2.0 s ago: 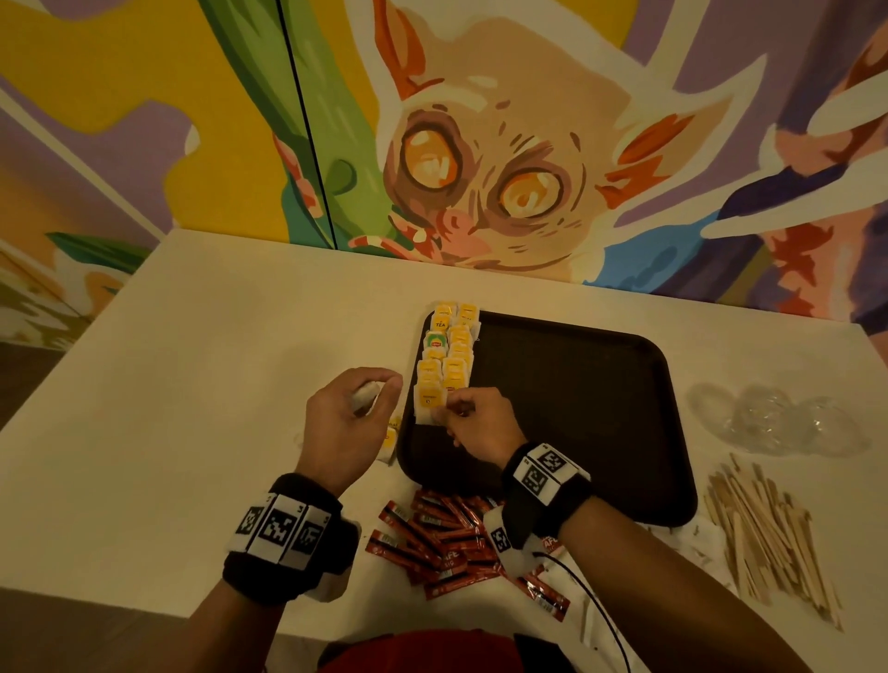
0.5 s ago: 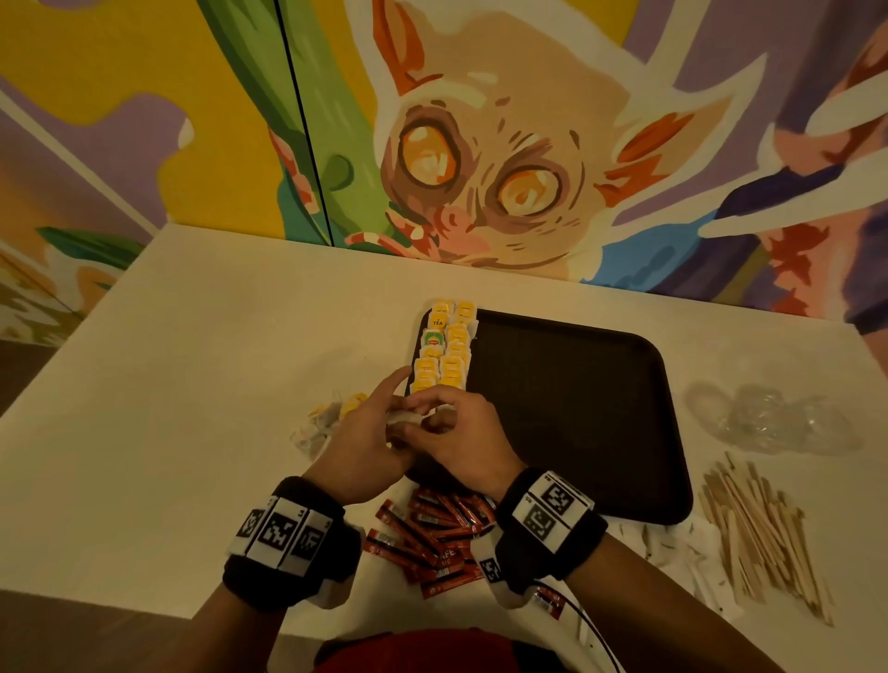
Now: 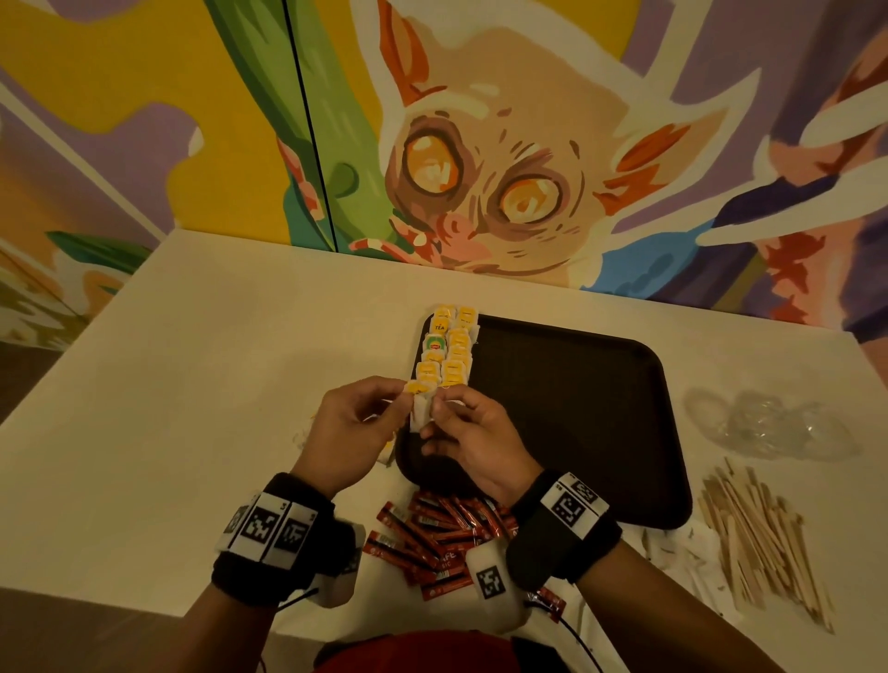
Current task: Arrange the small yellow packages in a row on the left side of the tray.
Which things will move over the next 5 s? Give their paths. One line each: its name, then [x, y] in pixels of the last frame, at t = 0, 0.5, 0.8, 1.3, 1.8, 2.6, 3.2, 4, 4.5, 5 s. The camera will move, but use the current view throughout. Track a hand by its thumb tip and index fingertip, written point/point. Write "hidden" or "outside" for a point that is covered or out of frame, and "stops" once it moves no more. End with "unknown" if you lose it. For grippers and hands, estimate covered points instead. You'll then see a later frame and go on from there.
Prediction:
yellow-tagged tea bag: [420, 401] [428, 399] [429, 399] [445, 404] [434, 400] [451, 405] [448, 393] [451, 412] stops
left hand: [406, 399]/[418, 390] [423, 395]/[429, 381] [423, 398]/[432, 387] [423, 398]/[430, 389] [420, 397]/[432, 391] [436, 420]/[442, 413] [436, 380]/[436, 369] [389, 425]/[393, 427] [336, 477]/[297, 448] [348, 455]/[316, 427]
right hand: [431, 406]/[424, 406] [440, 392]/[429, 388] [435, 395]/[428, 381] [443, 381]/[443, 373] [435, 396]/[430, 383] [456, 388]/[452, 385] [460, 387]/[441, 380] [453, 418]/[458, 418] [447, 411]/[464, 401] [374, 460]/[383, 419]

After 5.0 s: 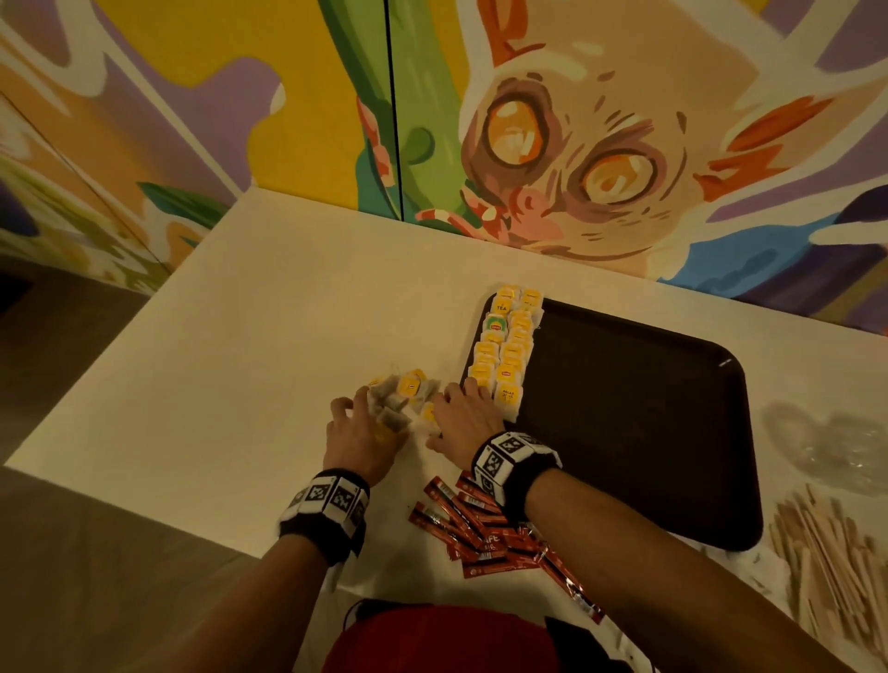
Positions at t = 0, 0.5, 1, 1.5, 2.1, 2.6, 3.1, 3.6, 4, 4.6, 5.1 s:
yellow-tagged tea bag: [429, 416] [422, 431] [421, 416] [419, 415] [437, 420] [465, 415] [477, 414] [493, 405] [510, 415] [507, 385] [484, 401]
yellow-tagged tea bag: hidden hidden [397, 397] [392, 389] [373, 389] [417, 384] [436, 397] [449, 399] [459, 408] [449, 383] [421, 387]
left hand: [401, 426]/[372, 394] [386, 417]/[377, 440] [409, 420]/[422, 396] [420, 397]/[427, 389] [410, 392]/[409, 394] [463, 383]/[471, 387] [475, 401]/[478, 398] [486, 393]/[493, 391] [506, 408]/[517, 401] [494, 370]/[501, 363] [457, 373]/[457, 379]
right hand: [425, 434]/[437, 395] [420, 426]/[425, 425] [413, 418]/[425, 413] [416, 432]/[421, 405] [446, 421]/[455, 414] [473, 409]/[482, 403] [498, 415]/[497, 409] [512, 408]/[506, 402] [520, 387]/[516, 374] [516, 387]/[505, 374] [490, 401]/[491, 397]

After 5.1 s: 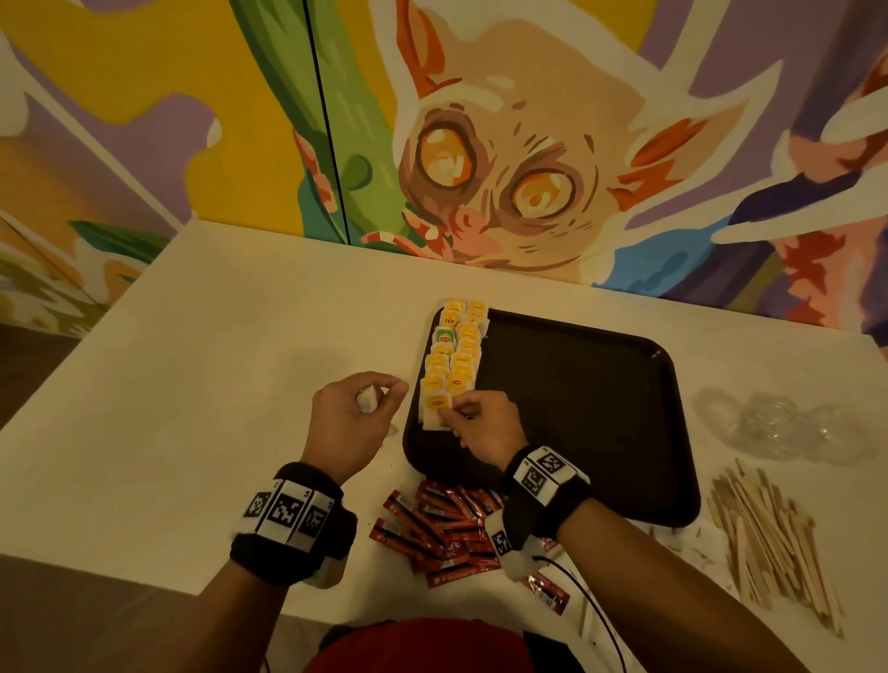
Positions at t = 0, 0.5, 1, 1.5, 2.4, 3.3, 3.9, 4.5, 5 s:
yellow-tagged tea bag: hidden hidden [381, 422] [383, 422] [427, 394] [442, 429] [438, 415] [457, 410] [460, 409]
yellow-tagged tea bag: [368, 398] [353, 404] [347, 395] [354, 393] [369, 389] [374, 386] [394, 392] [400, 398] [390, 400]
left hand: [402, 382]/[403, 388] [385, 388]/[388, 397] [382, 375]/[397, 393] [389, 376]/[410, 387] [414, 387]/[413, 389] [419, 383]/[419, 392] [434, 387]/[439, 397] [443, 394]/[447, 388] [426, 389]/[429, 395]
right hand: [441, 408]/[442, 405] [444, 431]/[444, 419] [434, 409]/[437, 403] [392, 424]/[393, 408] [430, 408]/[431, 405] [438, 426]/[441, 395] [446, 409]/[447, 396] [453, 402]/[448, 393] [452, 412]/[449, 405]

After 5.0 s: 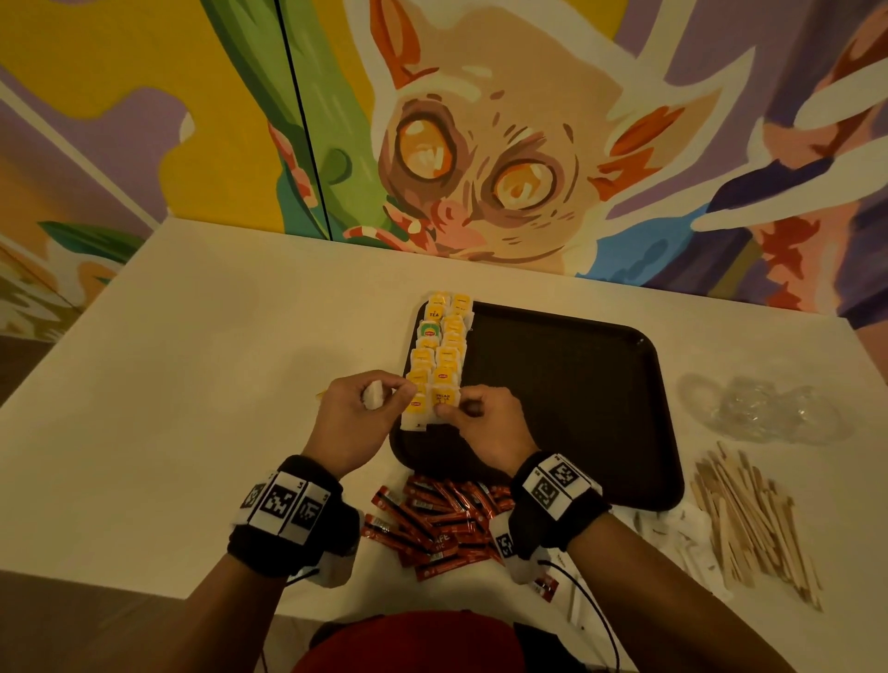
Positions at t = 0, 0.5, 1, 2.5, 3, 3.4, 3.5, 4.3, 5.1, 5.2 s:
yellow-tagged tea bag: hidden hidden hidden [415, 405] [426, 392] [435, 396] [430, 398] [439, 421] [427, 408] [424, 409]
yellow-tagged tea bag: [373, 395] [361, 406] [361, 404] [351, 395] [386, 392] [387, 394] [388, 396] [378, 394] [382, 399] [389, 405]
left hand: [410, 383]/[413, 389] [396, 395]/[401, 402] [394, 394]/[399, 402] [378, 381]/[402, 391] [406, 392]/[415, 376] [409, 389]/[420, 398] [411, 392]/[421, 401] [383, 397]/[409, 392] [427, 407]/[432, 382] [429, 411]/[436, 394]
right hand: [437, 405]/[435, 398] [439, 416]/[442, 422] [454, 419]/[454, 401] [414, 391]/[411, 398] [429, 393]/[419, 397] [421, 403]/[421, 370] [420, 408]/[412, 379] [437, 412]/[439, 403] [439, 411]/[432, 386] [438, 415]/[431, 387]

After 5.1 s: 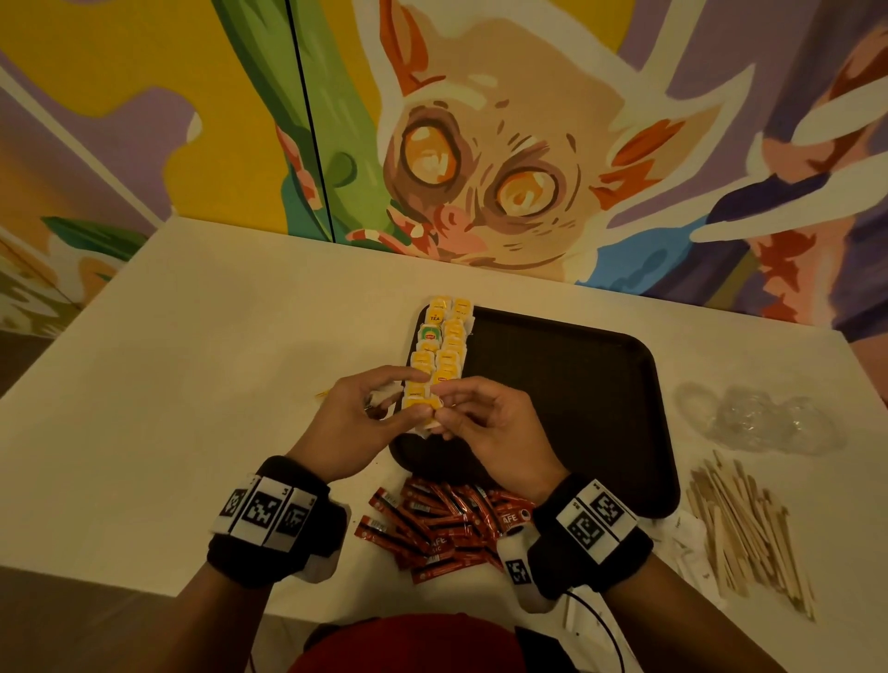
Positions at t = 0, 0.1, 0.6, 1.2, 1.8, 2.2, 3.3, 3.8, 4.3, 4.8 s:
yellow-tagged tea bag: [427, 409] [424, 411] [439, 440] [426, 455] [440, 441] [437, 401] [424, 374] [414, 422] stops
yellow-tagged tea bag: [383, 400] [390, 405] [386, 421] [375, 454] [390, 448] [402, 412] [364, 383] [352, 416] [362, 417] [386, 413]
left hand: [428, 408]/[433, 384] [430, 412]/[436, 396] [433, 434]/[431, 424] [422, 463]/[423, 453] [435, 450]/[429, 449] [444, 423]/[447, 387] [412, 370]/[410, 358] [377, 401]/[382, 406] [381, 419]/[384, 396] [401, 431]/[406, 376]
right hand: [439, 413]/[433, 388] [438, 417]/[432, 389] [445, 433]/[431, 423] [434, 445]/[434, 447] [450, 431]/[452, 414] [448, 407]/[449, 388] [425, 391]/[414, 383] [418, 422]/[419, 427] [422, 431]/[422, 423] [402, 394]/[406, 397]

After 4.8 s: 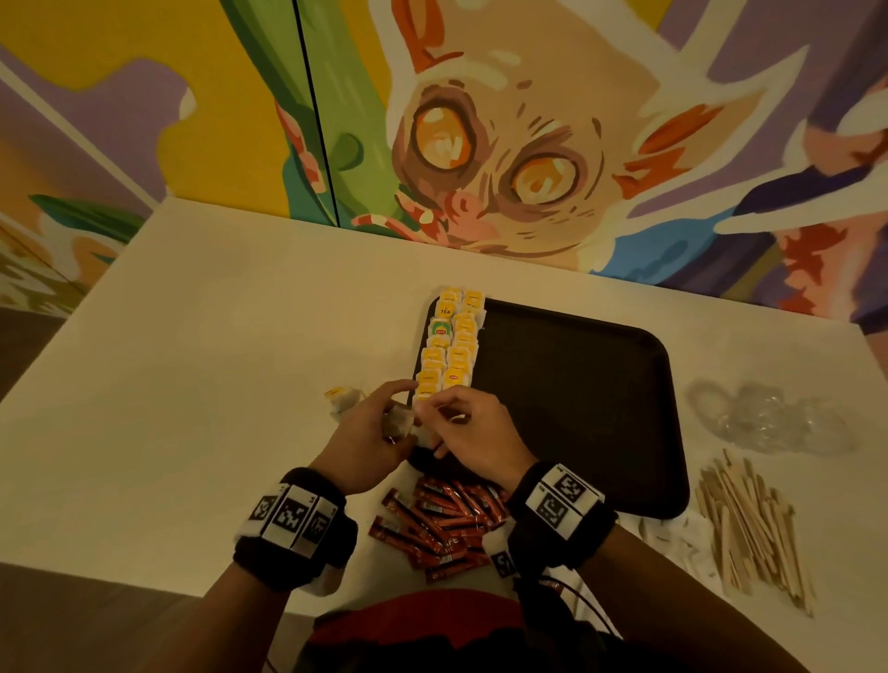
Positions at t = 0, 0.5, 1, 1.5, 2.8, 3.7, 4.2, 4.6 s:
yellow-tagged tea bag: [401, 422] [429, 396] [440, 392] [457, 411] [450, 402] [452, 434] [451, 432] hidden
small bunch of yellow-tagged tea bags: [347, 401] [347, 401] [347, 401] [347, 401] [347, 401] [347, 401] [369, 408] [356, 417]
left hand: [416, 438]/[420, 382] [430, 392]/[413, 343] [434, 386]/[437, 378] [451, 392]/[449, 380] [435, 394]/[434, 391] [356, 415]/[338, 392] [381, 432]/[372, 398] [357, 416]/[356, 409]
right hand: [418, 404]/[421, 405] [437, 408]/[442, 404] [446, 411]/[456, 401] [453, 385]/[450, 374] [450, 401]/[445, 407] [447, 432]/[464, 416] [447, 423]/[469, 402] [423, 404]/[433, 389]

